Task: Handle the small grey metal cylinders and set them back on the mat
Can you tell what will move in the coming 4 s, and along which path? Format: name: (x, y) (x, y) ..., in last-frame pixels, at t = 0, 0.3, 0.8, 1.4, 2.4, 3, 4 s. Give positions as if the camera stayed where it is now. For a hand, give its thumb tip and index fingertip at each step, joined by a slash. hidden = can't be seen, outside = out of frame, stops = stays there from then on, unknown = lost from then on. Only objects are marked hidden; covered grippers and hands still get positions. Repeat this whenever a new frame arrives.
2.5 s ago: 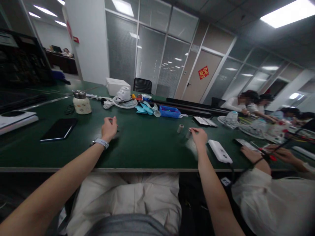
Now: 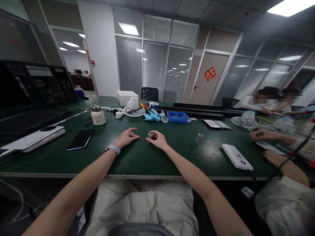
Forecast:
small grey metal cylinder: (151, 135) (167, 129) (191, 132) stops
small grey metal cylinder: (199, 138) (199, 138) (199, 138) (199, 138) hidden (197, 136) (148, 135)
tiny dark screw: hidden hidden (138, 136) (137, 136) (191, 129) hidden hidden
left hand: (140, 137)/(137, 130) (140, 134)/(136, 128) (128, 125)/(127, 127) (126, 124)/(126, 128) (128, 125)/(127, 128) (131, 128)/(128, 128) (143, 130)/(141, 125)
right hand: (147, 139)/(150, 134) (162, 131)/(165, 128) (189, 133)/(193, 131) (134, 138)/(138, 137) (192, 128)/(193, 129) (188, 137)/(191, 134) (143, 141)/(145, 135)

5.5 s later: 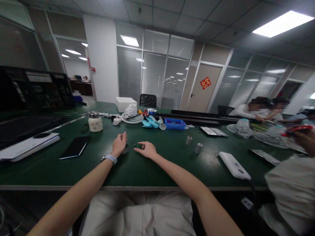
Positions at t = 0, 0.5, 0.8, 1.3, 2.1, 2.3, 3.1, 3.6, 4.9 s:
small grey metal cylinder: (188, 140) (188, 140) (188, 140) (188, 140) (190, 139) (187, 138) (150, 141) (147, 143) (192, 141)
tiny dark screw: (135, 146) (164, 136) (201, 143) (200, 141) hidden hidden hidden hidden hidden
left hand: (126, 132)/(126, 137) (127, 133)/(127, 137) (127, 133)/(127, 137) (127, 133)/(127, 137) (128, 134)/(128, 137) (128, 134)/(128, 137) (150, 140)/(151, 136) (137, 145)/(137, 138) (124, 132)/(126, 136)
right hand: (136, 148)/(139, 143) (165, 138)/(165, 137) (204, 143)/(204, 144) (201, 141)/(201, 142) (187, 140)/(189, 136) (185, 139)/(186, 136) (145, 146)/(147, 134) (143, 148)/(147, 137) (134, 145)/(137, 142)

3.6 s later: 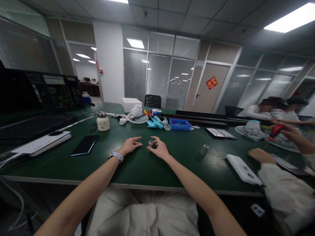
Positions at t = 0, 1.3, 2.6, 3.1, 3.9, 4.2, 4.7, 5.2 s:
small grey metal cylinder: (152, 144) (197, 143) stops
small grey metal cylinder: (204, 149) (204, 149) (204, 149) (204, 147) (150, 144) (150, 145) (151, 144) (203, 148)
tiny dark screw: hidden (140, 144) (199, 138) hidden hidden hidden hidden hidden
left hand: (142, 145)/(142, 138) (130, 132)/(131, 136) (131, 133)/(132, 137) (131, 134)/(132, 137) (150, 141)/(151, 138) (149, 138)/(149, 138) (141, 145)/(140, 144) (135, 136)/(136, 139)
right hand: (148, 148)/(151, 137) (139, 145)/(142, 142) (199, 138)/(200, 139) (198, 144)/(204, 141) (147, 147)/(149, 143) (146, 148)/(149, 143) (149, 148)/(151, 143) (197, 149)/(201, 147)

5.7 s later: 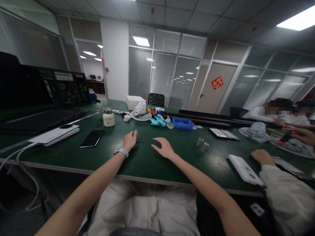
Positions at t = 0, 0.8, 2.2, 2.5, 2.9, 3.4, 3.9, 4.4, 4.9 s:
small grey metal cylinder: (200, 142) (200, 142) hidden (199, 141) (194, 135) (156, 139) (154, 140) (175, 138) (193, 140)
tiny dark screw: (143, 140) (177, 135) hidden hidden hidden hidden hidden hidden hidden
left hand: (137, 131)/(138, 135) (138, 132)/(139, 137) (138, 133)/(139, 137) (139, 133)/(139, 138) (142, 133)/(142, 136) (155, 137)/(155, 135) (146, 137)/(144, 133) (146, 142)/(144, 135) (138, 129)/(140, 134)
right hand: (154, 146)/(154, 139) (180, 138)/(178, 135) (195, 138)/(198, 135) (198, 139)/(200, 137) (189, 134)/(192, 130) (153, 141)/(156, 129) (150, 142)/(152, 134) (173, 139)/(175, 135) (170, 137)/(172, 132)

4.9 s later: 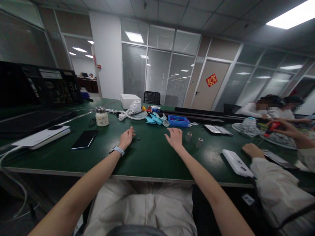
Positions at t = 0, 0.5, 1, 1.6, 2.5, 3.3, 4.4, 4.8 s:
small grey metal cylinder: (199, 142) (199, 142) hidden hidden hidden (195, 135) (150, 139) (163, 140)
tiny dark screw: (139, 138) (142, 137) (188, 131) (188, 131) (189, 132) hidden hidden hidden
right hand: (166, 134)/(167, 129) (143, 135)/(144, 136) (190, 130)/(190, 132) (190, 130)/(191, 132) (191, 132)/(192, 133) (188, 134)/(194, 133) (145, 142)/(149, 136) (158, 142)/(161, 138)

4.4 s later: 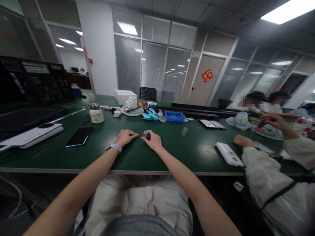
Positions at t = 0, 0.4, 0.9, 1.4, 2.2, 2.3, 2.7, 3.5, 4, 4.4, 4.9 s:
small grey metal cylinder: (185, 131) (185, 131) (185, 131) (185, 131) (185, 131) (185, 131) (185, 131) (185, 131) (185, 131) (185, 131) (169, 132)
small grey metal cylinder: (147, 135) (160, 135) (186, 132) (185, 137) (185, 137) (185, 137) (185, 137) (185, 137) (187, 135) (190, 135) (195, 135)
tiny dark screw: hidden hidden hidden (138, 136) (138, 136) (146, 134) (185, 128) (186, 130) hidden hidden hidden
right hand: (142, 138)/(146, 132) (155, 137)/(158, 133) (180, 135)/(186, 128) (141, 139)/(141, 136) (139, 136)/(137, 136) (148, 135)/(145, 133) (187, 129)/(186, 127) (187, 130)/(186, 129) (183, 135)/(186, 130) (190, 131)/(193, 126) (182, 129)/(183, 126)

